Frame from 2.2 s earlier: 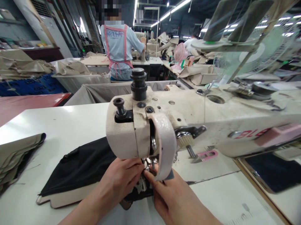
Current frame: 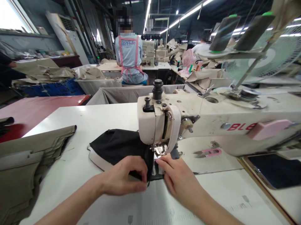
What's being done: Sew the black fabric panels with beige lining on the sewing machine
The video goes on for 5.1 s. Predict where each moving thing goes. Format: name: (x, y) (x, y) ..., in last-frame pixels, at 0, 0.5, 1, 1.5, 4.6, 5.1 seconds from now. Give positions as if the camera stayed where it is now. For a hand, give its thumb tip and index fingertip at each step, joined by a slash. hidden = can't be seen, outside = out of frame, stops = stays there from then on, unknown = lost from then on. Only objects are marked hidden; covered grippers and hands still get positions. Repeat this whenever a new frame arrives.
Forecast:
black fabric pouch with beige trim: (122, 152) (108, 170) (121, 165) (132, 169) (129, 214) (133, 208)
left hand: (146, 170)/(145, 174) (136, 175)/(134, 179) (130, 192)/(141, 177) (138, 183)/(144, 181) unknown
right hand: (167, 171)/(155, 162) (152, 201)/(144, 191) unknown

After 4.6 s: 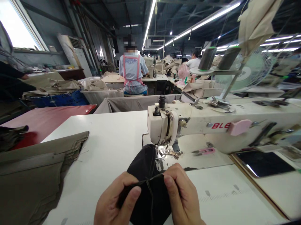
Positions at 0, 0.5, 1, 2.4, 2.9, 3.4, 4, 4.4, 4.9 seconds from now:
black fabric pouch with beige trim: (147, 184) (150, 181) (136, 181) (138, 160) (137, 150) (137, 158) (137, 173) (144, 158) (145, 158)
right hand: (169, 177)/(163, 188) (163, 179)/(160, 180) (161, 189)/(158, 178) (169, 175)/(156, 165) (170, 177)/(155, 158) (155, 185)/(151, 159) (153, 163)/(148, 170) (152, 183)/(152, 171) (155, 176)/(153, 177)

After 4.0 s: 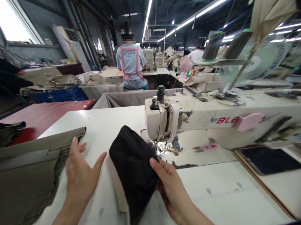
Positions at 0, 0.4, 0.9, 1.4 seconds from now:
black fabric pouch with beige trim: (133, 172) (140, 156) (142, 156) (132, 170)
left hand: (110, 153)/(98, 140) (140, 170)/(148, 160) (142, 171)/(148, 171) (118, 159)/(121, 156)
right hand: (150, 161)/(145, 168) (148, 182)/(149, 170) (153, 175)/(150, 176) (158, 164)/(156, 158)

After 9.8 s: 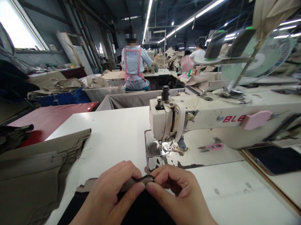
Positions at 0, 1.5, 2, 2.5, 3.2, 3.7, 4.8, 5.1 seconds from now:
black fabric panel with beige band: (134, 209) (129, 181) (133, 176) (123, 175) (122, 175) (125, 174) (121, 168) (122, 159)
left hand: (142, 183)/(139, 190) (159, 151)/(159, 152) unknown
right hand: (149, 185)/(156, 193) (170, 158)/(165, 162) (167, 153)/(167, 159) (167, 155)/(165, 161) (166, 171)/(164, 173) (168, 172)/(167, 180) (169, 168)/(164, 171) (171, 167)/(161, 161)

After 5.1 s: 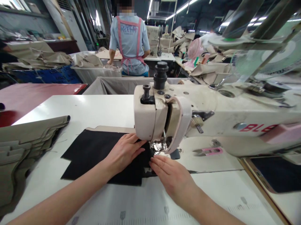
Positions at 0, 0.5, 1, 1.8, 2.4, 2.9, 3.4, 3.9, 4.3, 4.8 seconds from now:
black fabric panel with beige band: (104, 154) (101, 150) (129, 182) (127, 183) (132, 180) (126, 176) (127, 186) (128, 189) (127, 187) (127, 190)
left hand: (144, 148)/(146, 147) (139, 141)/(138, 140) (134, 201)/(151, 191) (150, 153)/(148, 157) (143, 139)/(145, 142) (139, 207)/(141, 204) outside outside outside/(152, 222) outside
right hand: (158, 172)/(148, 164) (163, 171)/(152, 158) (153, 185)/(150, 176) (152, 183)/(152, 159) (154, 203)/(154, 189) (158, 199)/(156, 179) outside outside outside outside

